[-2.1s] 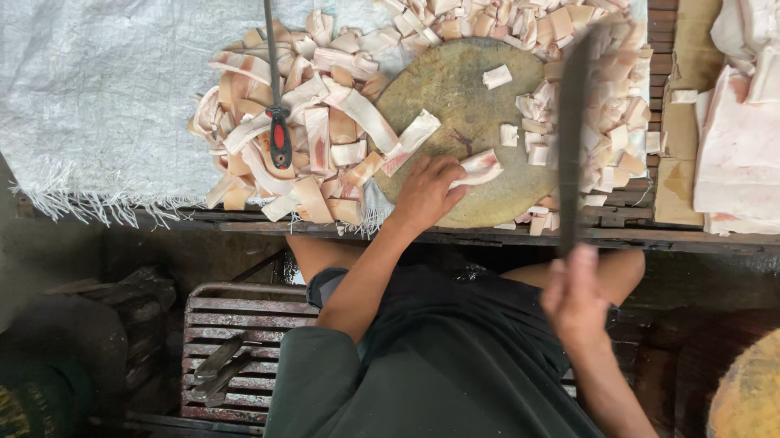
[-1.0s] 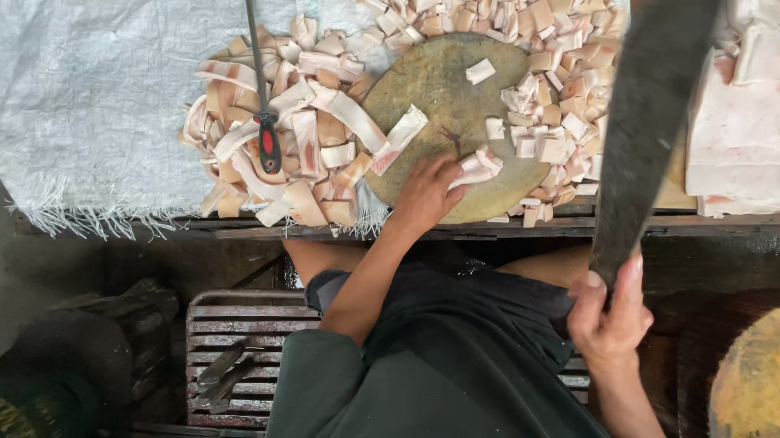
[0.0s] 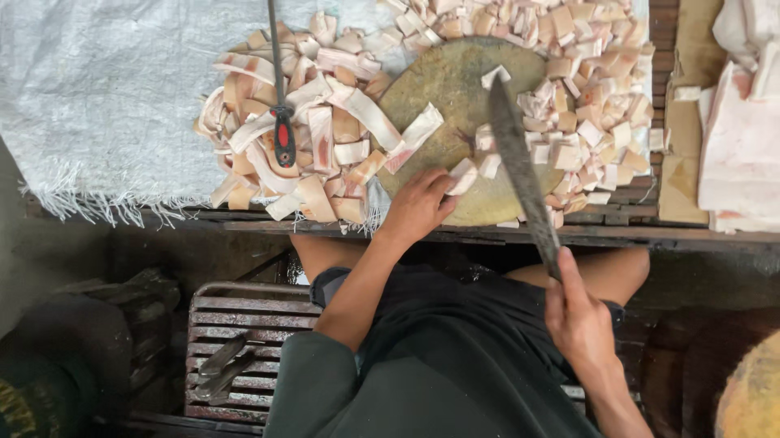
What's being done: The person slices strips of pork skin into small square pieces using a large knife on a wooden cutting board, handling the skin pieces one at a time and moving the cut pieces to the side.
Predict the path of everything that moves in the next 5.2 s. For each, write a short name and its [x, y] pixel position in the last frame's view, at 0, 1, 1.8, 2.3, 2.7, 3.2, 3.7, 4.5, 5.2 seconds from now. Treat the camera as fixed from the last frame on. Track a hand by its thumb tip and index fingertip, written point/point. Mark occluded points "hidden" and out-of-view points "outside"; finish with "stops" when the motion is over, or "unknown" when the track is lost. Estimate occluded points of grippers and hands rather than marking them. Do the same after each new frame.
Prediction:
large knife: [524, 183] [511, 185] [599, 152] [513, 173] [534, 185] [512, 176] [519, 188] [515, 157] [518, 175]
long pork skin strip with red patch: [413, 137] [413, 137] [413, 137] [413, 137] [413, 137] [410, 137] [457, 185] [483, 192] [475, 191]
left hand: [456, 197]/[453, 180] [454, 202]/[445, 176] [551, 98]/[534, 30] [501, 53]/outside [403, 167]/[391, 136] [400, 160]/[381, 134] [447, 193]/[452, 168] [458, 194]/[464, 183] [461, 208]/[459, 178]
right hand: [555, 285]/[570, 249] [542, 283]/[549, 255] [574, 243]/[603, 211] [528, 248]/[536, 215] [537, 293]/[525, 280] [515, 277]/[516, 273] [522, 271]/[519, 252] [539, 225]/[539, 232] [536, 266]/[552, 227]

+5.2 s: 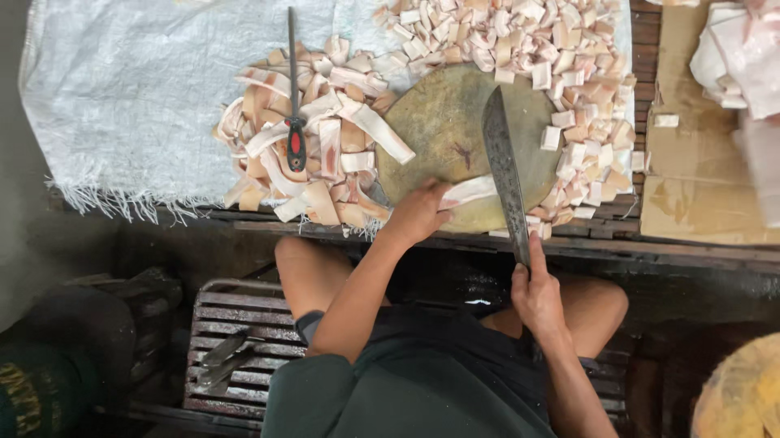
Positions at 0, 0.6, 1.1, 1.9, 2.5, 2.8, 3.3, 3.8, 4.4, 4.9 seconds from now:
large knife: [506, 180] [530, 166] [557, 163] [486, 202] [492, 183] [562, 156] [563, 163] [491, 189] [518, 172] [539, 150]
long pork skin strip with red patch: [464, 192] [464, 183] [467, 186] [459, 198] [456, 184] [457, 183] [454, 183] [448, 194] hidden hidden
long curved pork skin strip: [378, 129] [378, 129] [378, 129] [378, 129] [378, 129] [378, 129] [378, 129] [373, 123] [437, 130] [469, 184]
left hand: [451, 208]/[451, 180] [440, 206]/[443, 183] [442, 205]/[445, 189] [445, 206]/[447, 190] [450, 200]/[447, 186] [449, 200]/[445, 185] [451, 204]/[440, 186] [406, 153]/[380, 137] [428, 141]/[428, 112] [464, 200]/[470, 171]
right hand: [519, 266]/[535, 230] [539, 275]/[559, 246] [558, 278]/[581, 249] [517, 282]/[524, 245] [519, 277]/[526, 241] [543, 282]/[571, 257] [539, 289]/[564, 265] [523, 289]/[533, 254] [543, 257]/[552, 223] [550, 272]/[571, 243]

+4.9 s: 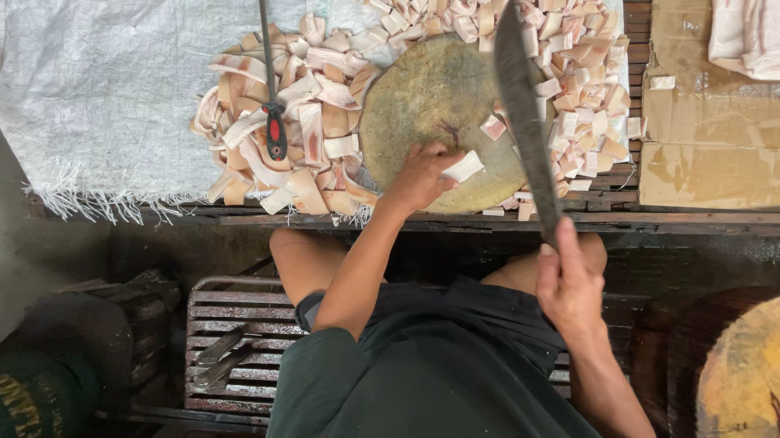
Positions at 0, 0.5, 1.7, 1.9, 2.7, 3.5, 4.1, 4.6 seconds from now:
large knife: [526, 128] [513, 155] [512, 137] [451, 180] [497, 141] [487, 155] [499, 148] [519, 147]
long curved pork skin strip: [458, 169] [445, 176] [430, 178] [424, 183] [420, 182] hidden hidden hidden
white pork skin strip: [341, 146] [341, 146] [341, 146] [341, 146] [341, 146] [345, 130] [351, 100] [463, 187]
left hand: [454, 186]/[459, 156] [440, 193]/[437, 172] [426, 192]/[420, 176] [425, 195]/[416, 181] [424, 197]/[412, 179] [348, 146]/[340, 115] [357, 133]/[359, 127] [430, 199]/[436, 187]
right hand: [547, 253]/[567, 221] [545, 261]/[557, 227] [523, 261]/[544, 229] [497, 264]/[494, 227] [517, 268]/[537, 233] [531, 243]/[531, 209] [536, 229]/[539, 196] [542, 247]/[556, 213]

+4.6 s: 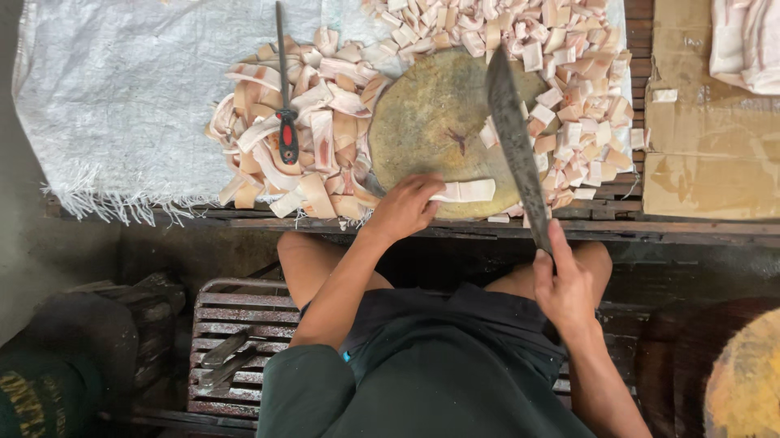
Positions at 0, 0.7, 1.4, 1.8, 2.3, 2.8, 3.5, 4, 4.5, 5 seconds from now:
large knife: [518, 152] [514, 139] [461, 176] [449, 183] [465, 171] [527, 135] [523, 155] [510, 154] [471, 177] [468, 179]
white pork skin strip: [463, 191] [455, 184] [442, 188] [436, 193] hidden hidden hidden hidden hidden hidden
tan and pink pork skin strip: [364, 196] [364, 196] [364, 196] [364, 196] [355, 185] [367, 178] [472, 187] [467, 184] [458, 187] [453, 187]
left hand: [430, 203]/[436, 190] [439, 202]/[435, 190] [439, 200]/[433, 190] [439, 206]/[430, 190] [373, 195]/[342, 182] [373, 182]/[374, 172] [443, 215]/[443, 189] [446, 204]/[444, 187] [451, 201]/[449, 183] [448, 200]/[444, 181]
right hand: [541, 251]/[555, 218] [528, 256]/[545, 229] [511, 268]/[510, 230] [503, 270]/[499, 232] [522, 243]/[518, 209] [550, 229]/[558, 192] [542, 267]/[557, 236] [536, 269]/[549, 234] [517, 272]/[521, 234] [514, 277]/[514, 239]

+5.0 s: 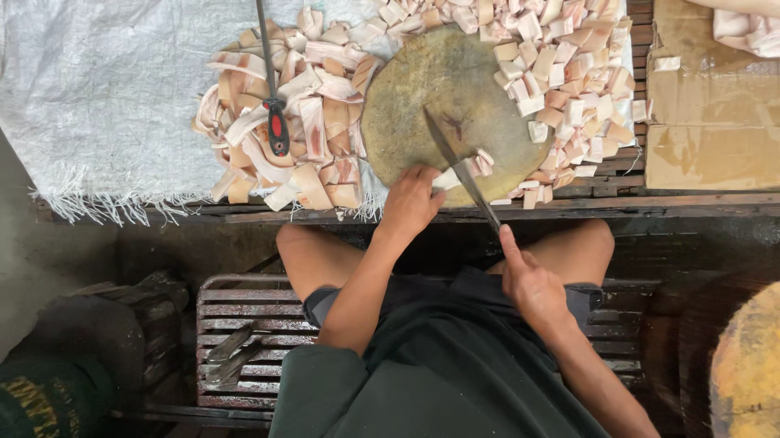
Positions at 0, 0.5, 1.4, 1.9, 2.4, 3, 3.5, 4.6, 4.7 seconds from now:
large knife: [462, 170] [453, 176] [517, 112] [522, 132] [574, 121] [548, 125] [561, 126] [474, 168] [457, 180]
tan-backed pork skin strip: [344, 196] [344, 196] [334, 183] [468, 173] [463, 178] [456, 182] [454, 185] [451, 183] [447, 188]
left hand: [443, 192]/[438, 173] [436, 198]/[427, 182] [339, 203]/[345, 180] [436, 187]/[450, 163] [442, 206]/[442, 180] [442, 205]/[438, 181] [445, 205]/[439, 181] stops
right hand: [512, 266]/[511, 228] [506, 267]/[503, 230] [557, 199]/[557, 164] [544, 226]/[554, 190] [564, 253]/[590, 228] [546, 256]/[565, 228] [551, 259]/[570, 236] [518, 261]/[526, 228] [514, 268]/[512, 230]

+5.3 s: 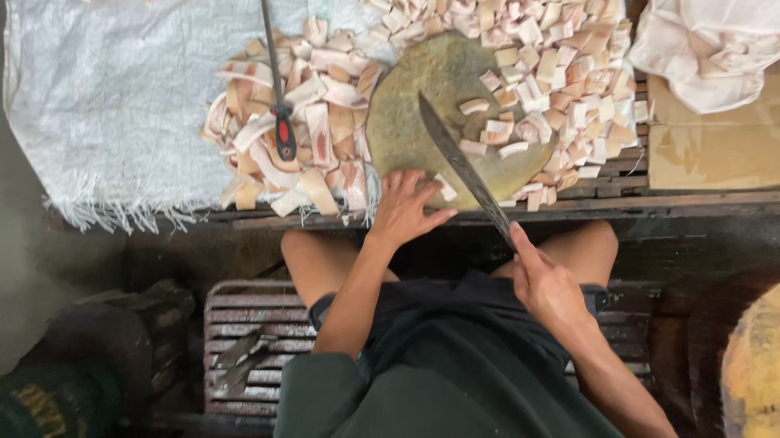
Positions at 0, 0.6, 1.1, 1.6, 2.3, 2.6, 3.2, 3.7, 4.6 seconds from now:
large knife: [464, 170] [516, 115] [534, 139] [567, 137] [478, 189] [529, 145] [457, 188] [459, 210] [499, 166]
pink mottled pork skin strip: [355, 185] [354, 190] [449, 188] [468, 193] [460, 199] [463, 190] [452, 196] hidden hidden
wide tan pork skin strip: [318, 192] [318, 192] [318, 192] [318, 192] [318, 192] [318, 192] [318, 192] [308, 195] [480, 185]
left hand: [447, 216]/[437, 189] [367, 206]/[338, 183] [444, 207]/[435, 166] [451, 212]/[445, 187] [452, 213]/[445, 194] [456, 206]/[446, 191] [457, 213]/[442, 193] [339, 198]/[317, 189] [464, 209]/[456, 175]
right hand: [518, 271]/[517, 232] [572, 193]/[567, 162] [547, 246]/[561, 203] [562, 268]/[589, 241] [527, 276]/[525, 237] [544, 269]/[564, 238] [513, 278]/[508, 243] [527, 286]/[519, 248] [541, 266]/[548, 231]

